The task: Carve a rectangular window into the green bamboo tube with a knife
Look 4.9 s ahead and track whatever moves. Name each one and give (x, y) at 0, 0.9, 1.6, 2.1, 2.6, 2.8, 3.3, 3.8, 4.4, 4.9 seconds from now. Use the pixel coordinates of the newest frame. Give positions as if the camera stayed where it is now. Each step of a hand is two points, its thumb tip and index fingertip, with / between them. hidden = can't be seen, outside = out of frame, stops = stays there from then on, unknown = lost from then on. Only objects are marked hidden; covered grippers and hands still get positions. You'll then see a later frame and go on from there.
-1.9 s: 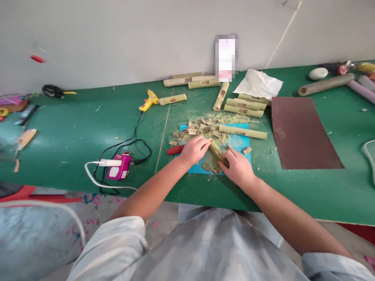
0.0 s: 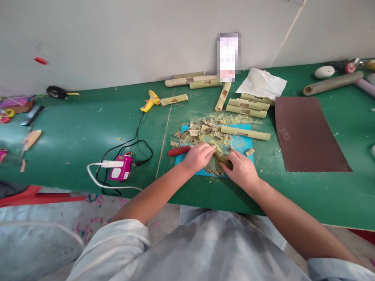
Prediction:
left hand: (214, 151)/(217, 148) (215, 152)/(217, 149) (215, 150)/(217, 147) (207, 140)/(210, 136) (209, 144)/(211, 142) (209, 144)/(211, 141) (207, 143)/(210, 140) (208, 142)/(211, 139) (209, 142)/(213, 138) (210, 145)/(214, 144)
right hand: (224, 163)/(228, 164) (224, 163)/(228, 164) (224, 163)/(227, 164) (227, 162)/(230, 156) (224, 160)/(230, 155) (224, 159)/(232, 155) (225, 161)/(233, 158) (226, 158)/(234, 156) (230, 159)/(236, 155) (232, 162)/(235, 158)

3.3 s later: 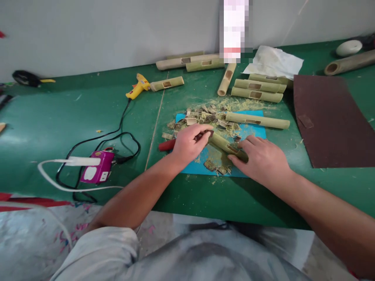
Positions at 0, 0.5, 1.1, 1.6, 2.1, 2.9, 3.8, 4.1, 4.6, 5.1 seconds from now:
small folded piece of brown sandpaper: (204, 134) (207, 132) (206, 131) (209, 136) (207, 137) (203, 139) (207, 137) (208, 139) (211, 141) (210, 143)
left hand: (209, 133)/(213, 129) (209, 132)/(213, 128) (211, 132)/(216, 126) (213, 135)/(217, 133) (210, 136)/(215, 130) (211, 137)/(212, 138) (212, 137)/(211, 136) (213, 137)/(214, 139) (217, 143)/(216, 141) (214, 141)/(217, 139)
right hand: (231, 155)/(241, 152) (233, 152)/(243, 149) (238, 153)/(245, 149) (240, 157)/(244, 152) (239, 156)/(244, 152) (239, 157)/(243, 153) (236, 158)/(242, 156) stops

